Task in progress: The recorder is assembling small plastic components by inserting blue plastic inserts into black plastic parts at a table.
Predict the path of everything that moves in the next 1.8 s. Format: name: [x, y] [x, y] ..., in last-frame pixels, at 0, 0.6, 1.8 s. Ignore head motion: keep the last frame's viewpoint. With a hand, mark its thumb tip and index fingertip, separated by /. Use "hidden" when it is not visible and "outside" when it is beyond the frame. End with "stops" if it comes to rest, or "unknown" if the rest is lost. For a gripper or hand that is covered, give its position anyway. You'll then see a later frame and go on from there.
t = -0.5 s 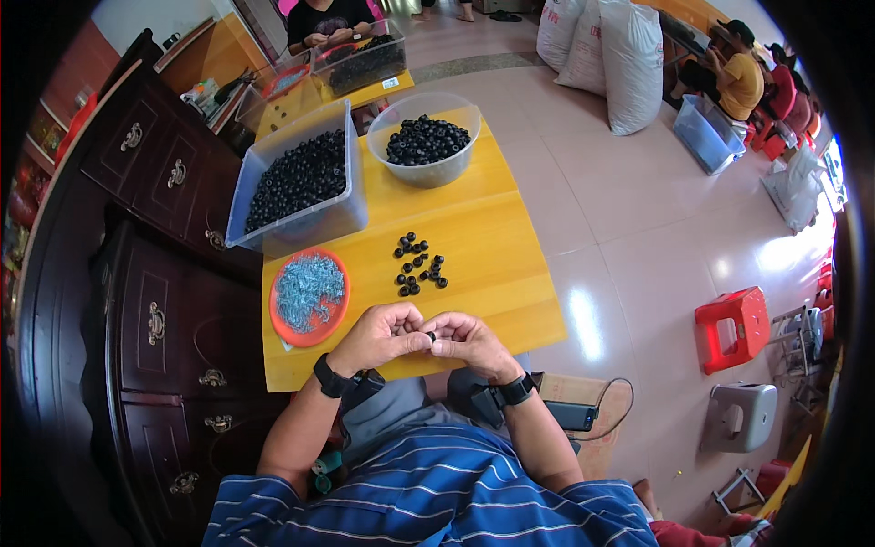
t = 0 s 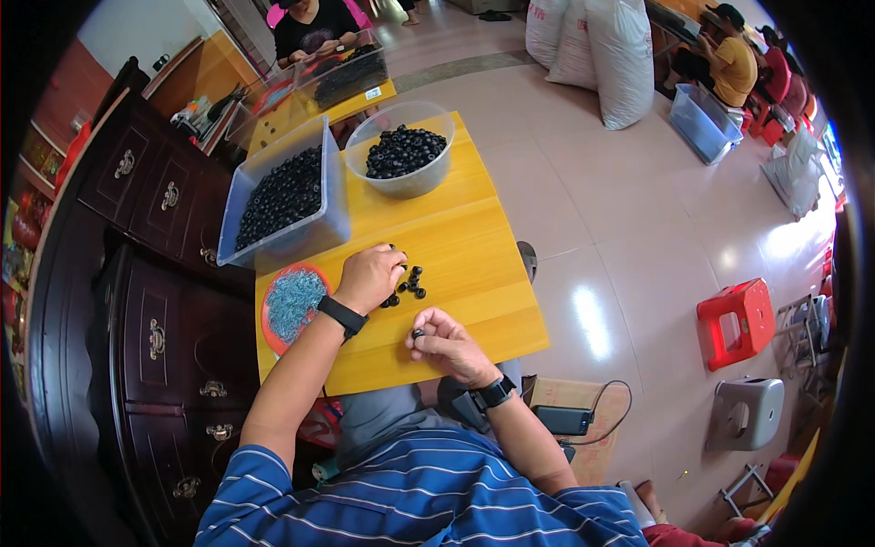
left hand: [402, 268]/[401, 262] [403, 276]/[405, 269] [388, 321]/[392, 317]
right hand: [418, 338]/[417, 326] [419, 342]/[415, 332] [433, 325]/[427, 320]

